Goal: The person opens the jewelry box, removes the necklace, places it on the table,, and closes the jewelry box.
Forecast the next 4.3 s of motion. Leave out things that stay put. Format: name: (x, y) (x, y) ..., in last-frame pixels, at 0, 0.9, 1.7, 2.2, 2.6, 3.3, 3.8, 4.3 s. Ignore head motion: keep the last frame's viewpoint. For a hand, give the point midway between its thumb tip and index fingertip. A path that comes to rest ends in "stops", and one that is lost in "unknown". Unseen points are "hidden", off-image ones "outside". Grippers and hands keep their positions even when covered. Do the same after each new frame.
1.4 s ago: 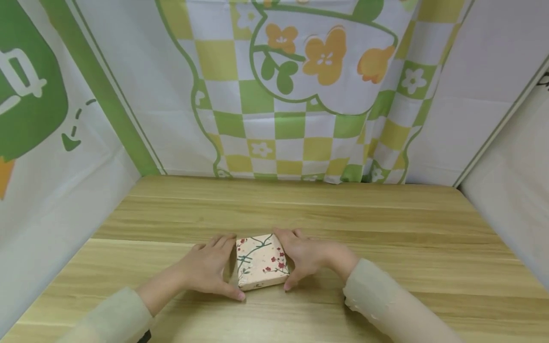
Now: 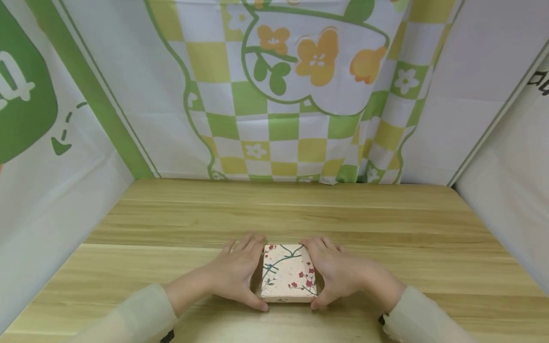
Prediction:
floral jewelry box lid: (288, 272) (308, 281) (305, 281) (306, 281) (303, 273) (299, 246) (304, 237) (301, 237)
left hand: (261, 268) (278, 277) (274, 278) (278, 279) (273, 273) (265, 245) (270, 236) (272, 241)
right hand: (296, 269) (315, 280) (309, 275) (308, 281) (307, 273) (302, 247) (310, 237) (310, 237)

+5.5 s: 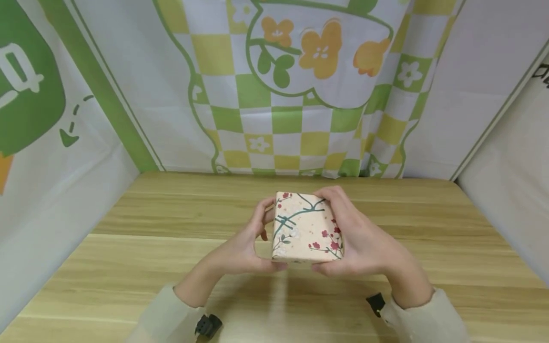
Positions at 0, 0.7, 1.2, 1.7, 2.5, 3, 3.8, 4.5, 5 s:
floral jewelry box lid: (307, 227) (312, 226) (307, 226) (307, 228) (310, 225) (314, 224) (333, 220) (358, 223) (385, 224)
peach jewelry box base: hidden hidden hidden hidden hidden (275, 228) (285, 226) (294, 225) (293, 227)
black foam insert: hidden hidden hidden hidden hidden (274, 228) (283, 226) (294, 225) (292, 227)
right hand: (304, 231) (307, 230) (303, 230) (305, 229) (309, 227) (312, 226) (328, 223) (353, 226) (378, 226)

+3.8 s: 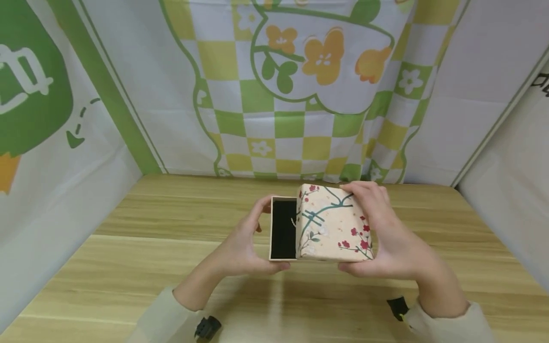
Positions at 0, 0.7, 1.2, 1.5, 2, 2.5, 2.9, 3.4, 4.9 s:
floral jewelry box lid: (335, 223) (359, 226) (386, 227) (394, 241) (400, 260) (403, 271) (403, 273) (405, 271) (413, 267)
peach jewelry box base: (287, 229) (296, 227) (295, 230) (296, 231) (298, 238) (298, 237) (298, 236) (298, 236) (302, 239)
black foam insert: (285, 229) (296, 227) (294, 230) (295, 231) (297, 238) (297, 238) (298, 237) (297, 237) (301, 240)
right hand: (330, 227) (354, 229) (379, 230) (387, 243) (394, 259) (398, 270) (397, 272) (399, 271) (297, 222)

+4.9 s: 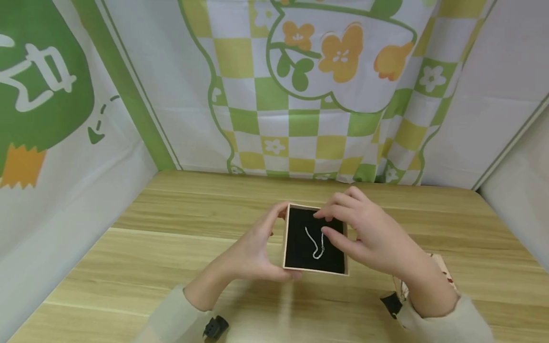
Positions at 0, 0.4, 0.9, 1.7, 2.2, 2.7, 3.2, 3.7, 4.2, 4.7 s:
peach jewelry box base: (316, 239) (314, 234) (309, 230) (307, 226) (305, 225) (309, 227) (309, 227) (307, 224) (306, 227) (305, 239)
black foam insert: (315, 240) (313, 235) (309, 232) (309, 228) (307, 225) (312, 227) (314, 225) (313, 223) (310, 227) (306, 238)
silver chain necklace: (317, 244) (315, 238) (312, 235) (312, 232) (314, 230) (319, 235) (318, 233) (316, 232) (312, 235) (308, 246)
left hand: (291, 238) (289, 233) (288, 229) (288, 226) (287, 225) (289, 229) (288, 227) (285, 224) (282, 224) (283, 236)
right hand: (311, 222) (309, 216) (313, 212) (311, 219) (309, 215) (317, 214) (321, 206) (322, 207) (317, 210) (312, 223)

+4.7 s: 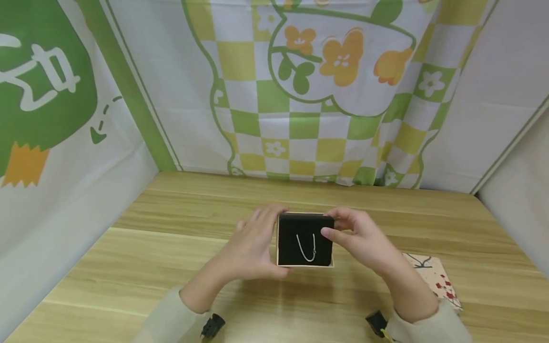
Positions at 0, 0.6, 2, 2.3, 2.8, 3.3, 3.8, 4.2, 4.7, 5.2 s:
peach jewelry box base: (305, 240) (309, 242) (304, 281) (298, 273) (289, 273) (289, 278) stops
black foam insert: (305, 239) (309, 236) (322, 252) (332, 240) (341, 233) (339, 245) (340, 245) (338, 246) stops
silver chain necklace: (307, 248) (311, 243) (324, 260) (333, 247) (343, 241) (340, 253) (341, 252) (340, 254) (338, 255) (335, 254)
left hand: (283, 237) (284, 234) (287, 263) (280, 263) (271, 267) (292, 237) (306, 231) (310, 240) stops
right hand: (312, 225) (316, 218) (331, 233) (344, 221) (355, 214) (350, 225) (348, 224) (347, 225) (355, 217) (328, 264)

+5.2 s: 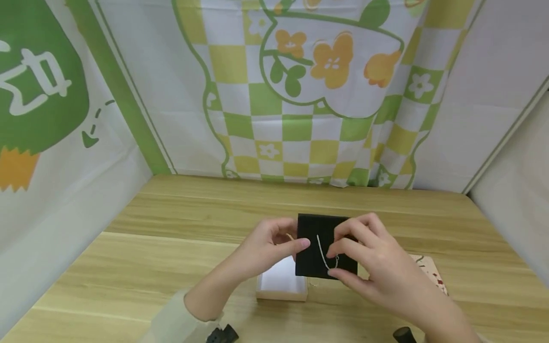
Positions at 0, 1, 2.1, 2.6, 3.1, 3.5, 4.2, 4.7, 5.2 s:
black foam insert: (326, 247) (319, 242) (321, 246) (324, 254) (323, 257) (322, 255) (319, 253) (315, 250) (313, 249)
silver chain necklace: (327, 254) (320, 250) (328, 243) (333, 239) (338, 237) (336, 240) (343, 234) (352, 227) (360, 221)
right hand: (319, 264) (324, 255) (326, 248) (330, 239) (337, 232) (339, 236) (355, 227) (375, 214) (395, 199)

